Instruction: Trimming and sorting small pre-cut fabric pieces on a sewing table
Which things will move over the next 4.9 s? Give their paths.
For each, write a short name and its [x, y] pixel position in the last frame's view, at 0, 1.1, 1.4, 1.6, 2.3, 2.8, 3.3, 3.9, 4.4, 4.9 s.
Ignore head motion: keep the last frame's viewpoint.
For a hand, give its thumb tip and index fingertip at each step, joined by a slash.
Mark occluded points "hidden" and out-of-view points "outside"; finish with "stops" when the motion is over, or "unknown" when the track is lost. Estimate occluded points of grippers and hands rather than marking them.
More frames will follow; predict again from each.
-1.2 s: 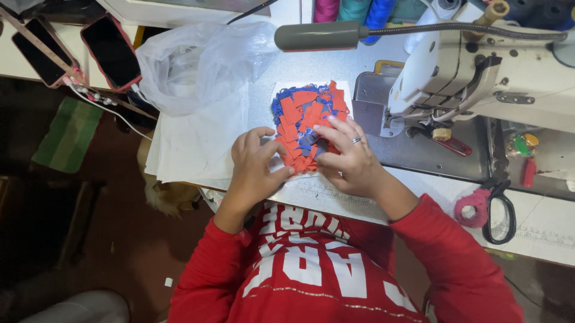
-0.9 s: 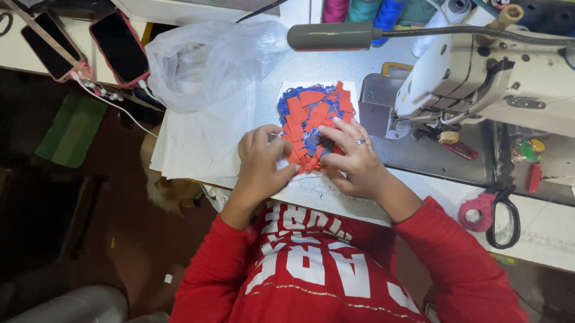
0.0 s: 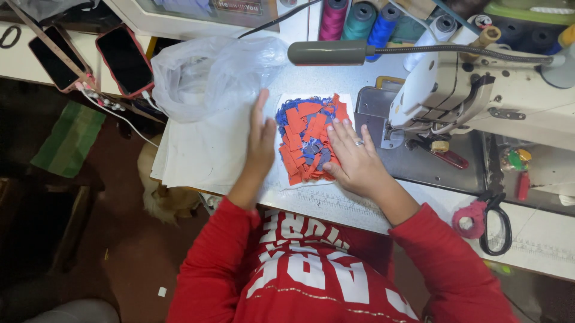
left hand: [269, 117]/[264, 91] [275, 93]/[273, 90] [272, 84]/[272, 86] [279, 92]/[278, 88] [283, 92]/[284, 91] [281, 92]/[280, 84] [279, 90]/[279, 79] [278, 84]/[278, 75] [291, 104]/[290, 94] [287, 98]/[288, 95]
right hand: [321, 166]/[328, 129] [350, 130]/[348, 112] [351, 130]/[349, 111] [352, 122]/[348, 106] [344, 99]/[334, 96] [340, 100]/[330, 97] [279, 113]/[275, 116] [313, 92]/[301, 90] [320, 90]/[311, 83] [311, 102]/[308, 97]

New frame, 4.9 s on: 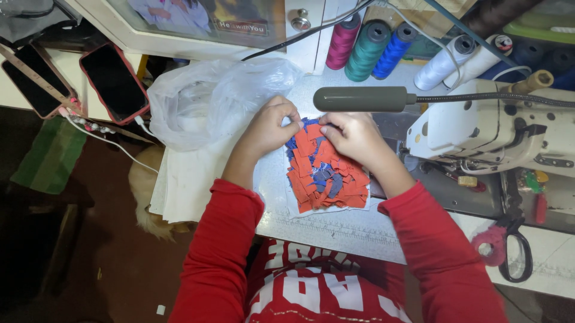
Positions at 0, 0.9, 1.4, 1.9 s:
left hand: [297, 126]/[299, 124] [290, 117]/[295, 106] [289, 111]/[295, 102] [303, 124]/[306, 118]
right hand: [323, 129]/[320, 125] [347, 123]/[344, 121] [337, 136]/[336, 132] [328, 145]/[330, 141]

